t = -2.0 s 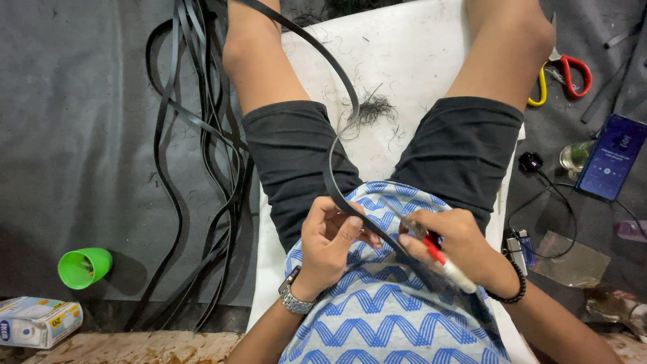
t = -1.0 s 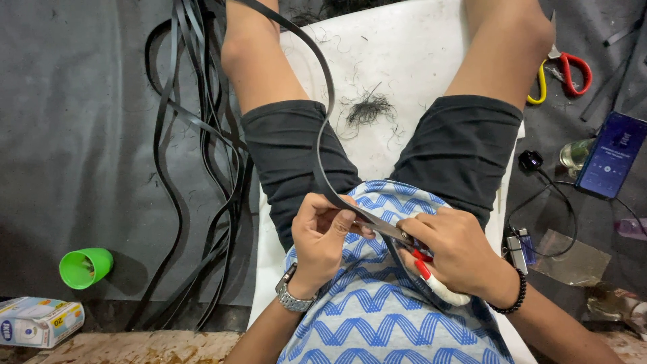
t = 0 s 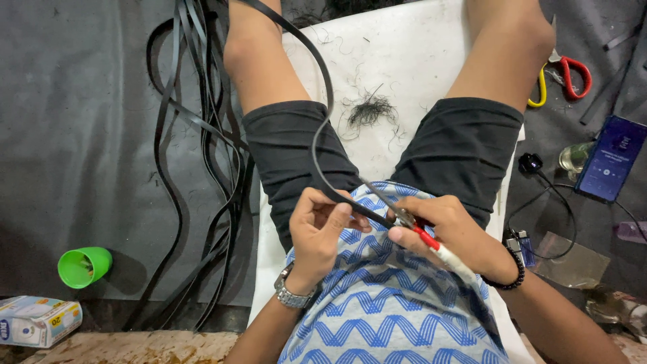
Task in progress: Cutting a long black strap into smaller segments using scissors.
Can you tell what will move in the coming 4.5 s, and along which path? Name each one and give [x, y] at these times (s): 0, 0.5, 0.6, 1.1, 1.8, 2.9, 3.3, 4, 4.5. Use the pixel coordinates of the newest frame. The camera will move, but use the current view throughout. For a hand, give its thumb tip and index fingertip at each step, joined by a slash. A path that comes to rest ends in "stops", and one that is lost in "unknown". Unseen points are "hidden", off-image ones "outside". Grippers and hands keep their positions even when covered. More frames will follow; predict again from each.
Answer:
long black strap: [314, 150] [306, 158] [310, 171] [323, 181] [325, 171] [322, 180] [326, 179] [320, 178] [325, 179]
scissors with red and white-wrapped handles: [418, 231] [433, 246] [419, 249] [413, 245] [420, 229] [409, 244] [407, 241] [439, 231] [412, 244]
left hand: [346, 202]/[343, 205] [330, 201]/[334, 200] [341, 204]/[342, 206] [352, 211]/[352, 213] [343, 198]/[344, 198] [348, 206]/[345, 211] [354, 209]/[352, 215] [331, 194]/[333, 192] [350, 203]/[350, 207]
right hand: [392, 229]/[393, 220] [412, 239]/[415, 221] [401, 248]/[404, 228] [399, 242]/[400, 226] [399, 228]/[400, 225] [402, 244]/[396, 228] [398, 236]/[397, 224] [409, 234]/[412, 229] [401, 244]/[399, 228]

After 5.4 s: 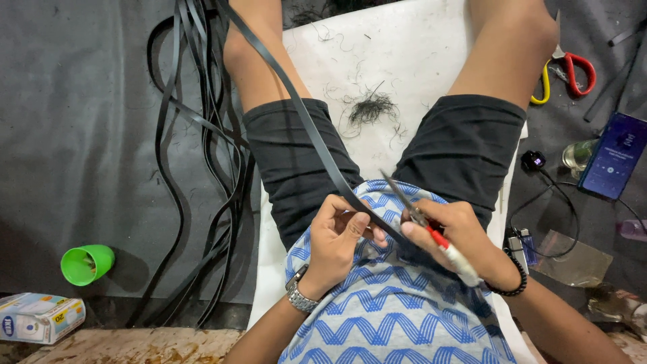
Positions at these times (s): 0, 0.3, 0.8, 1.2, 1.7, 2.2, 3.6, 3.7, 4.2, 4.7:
long black strap: [336, 175] [336, 176] [330, 174] [332, 176] [335, 179] [319, 174] [335, 175] [333, 174] stops
scissors with red and white-wrapped handles: [431, 231] [423, 241] [420, 241] [420, 241] [428, 241] [440, 234] [419, 242] [419, 241] [428, 240] [415, 242]
left hand: [363, 212]/[363, 214] [341, 196]/[345, 194] [354, 203]/[355, 203] [357, 205]/[358, 206] [363, 211]/[364, 212] [326, 185]/[328, 183] [366, 205]/[368, 207] [365, 206]/[367, 208] [342, 195]/[346, 191] [358, 203]/[359, 205]
right hand: [407, 229]/[407, 224] [398, 239]/[402, 235] [406, 244]/[405, 224] [413, 238]/[414, 229] [407, 234]/[406, 227] [412, 233]/[413, 241] [409, 238]/[408, 225] [408, 236]/[408, 226] [402, 236]/[405, 238] [402, 241]/[403, 225]

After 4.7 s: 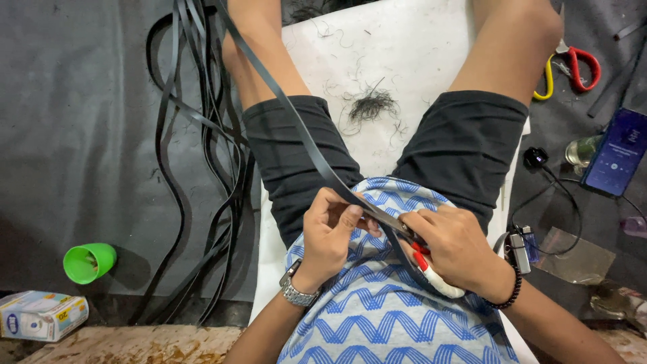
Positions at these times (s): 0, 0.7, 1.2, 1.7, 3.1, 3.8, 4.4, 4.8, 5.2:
long black strap: [328, 174] [334, 178] [321, 176] [323, 178] [323, 183] [332, 188] [338, 193] [340, 198] [349, 203]
scissors with red and white-wrapped handles: [413, 242] [427, 241] [441, 232] [413, 242] [412, 242] [410, 237] [417, 240] [414, 242] [408, 241]
left hand: [356, 203]/[357, 205] [365, 213]/[366, 213] [352, 206]/[350, 202] [361, 208]/[360, 207] [346, 199]/[348, 201] [354, 206]/[358, 208] [360, 211]/[362, 213] [334, 197]/[337, 198] [335, 198]/[338, 195]

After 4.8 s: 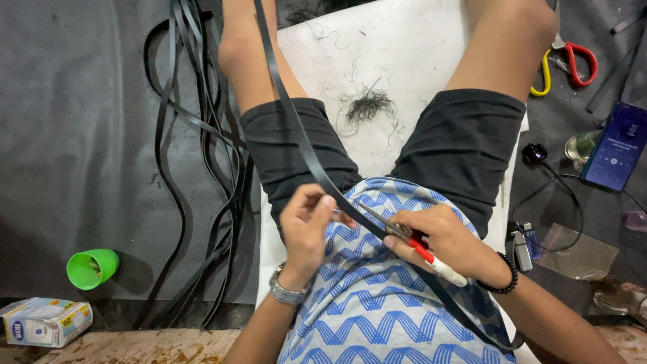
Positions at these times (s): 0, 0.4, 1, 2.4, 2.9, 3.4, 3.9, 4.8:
long black strap: [339, 199] [347, 205] [360, 213] [369, 219] [377, 230] [382, 236] [378, 233] [387, 241]
left hand: [333, 199]/[335, 199] [333, 200]/[337, 196] [344, 204]/[348, 203] [325, 192]/[330, 189] [334, 201]/[340, 198] [347, 210]/[352, 210] [335, 200]/[339, 194] [341, 202]/[344, 201]
right hand: [391, 241]/[391, 233] [393, 244]/[391, 220] [400, 236]/[399, 223] [395, 238]/[397, 216] [396, 236]/[397, 228] [394, 235]/[399, 229] [389, 244]/[391, 241] [398, 239]/[394, 227]

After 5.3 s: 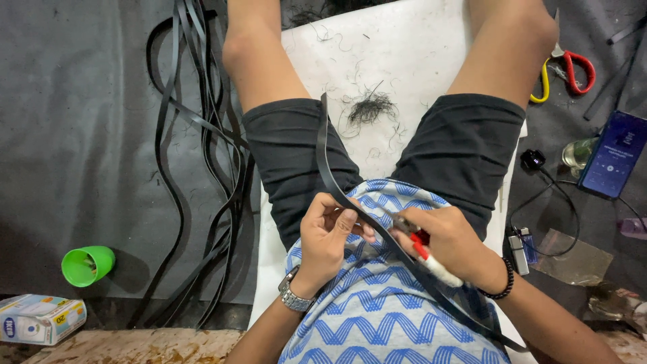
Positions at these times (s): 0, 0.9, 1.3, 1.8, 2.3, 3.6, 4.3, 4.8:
long black strap: [394, 246] [370, 229] [383, 244] [388, 245] [383, 235] [387, 243] [394, 248] [388, 246]
scissors with red and white-wrapped handles: [417, 241] [427, 248] [402, 240] [405, 236] [418, 244] [402, 237] [417, 235] [428, 230]
left hand: [340, 200]/[344, 198] [313, 192]/[314, 184] [332, 203]/[337, 198] [346, 206]/[352, 205] [351, 209]/[354, 204] [346, 207]/[352, 208] [361, 215]/[364, 219] [314, 193]/[320, 197]
right hand: [393, 240]/[390, 230] [409, 248]/[410, 230] [394, 240]/[390, 225] [397, 235]/[397, 225] [393, 240]/[393, 238] [393, 235]/[392, 222] [397, 229]/[396, 217] [398, 230]/[399, 220]

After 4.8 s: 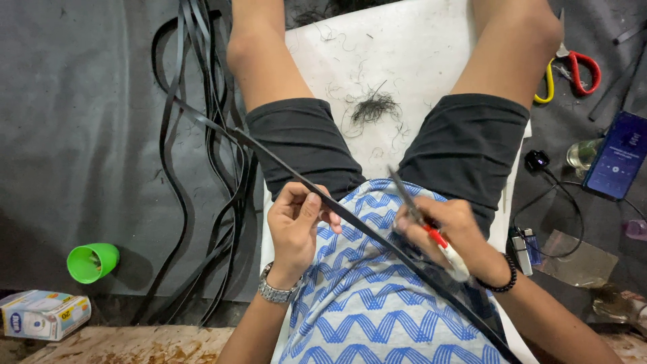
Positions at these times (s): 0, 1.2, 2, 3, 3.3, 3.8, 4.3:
long black strap: [389, 246] [407, 257] [396, 254] [416, 262] [380, 233] [406, 273] [404, 275]
scissors with red and white-wrapped handles: [430, 231] [411, 235] [407, 241] [420, 229] [414, 240] [400, 231] [404, 229]
left hand: [315, 193]/[322, 196] [359, 212]/[362, 216] [327, 189]/[334, 192] [352, 208]/[359, 210] [325, 192]/[331, 192] [350, 204]/[357, 205] [355, 207]/[364, 208]
right hand: [399, 230]/[401, 220] [398, 227]/[399, 216] [393, 239]/[394, 223] [399, 228]/[398, 223] [387, 240]/[389, 230] [392, 231]/[389, 216] [396, 231]/[394, 217]

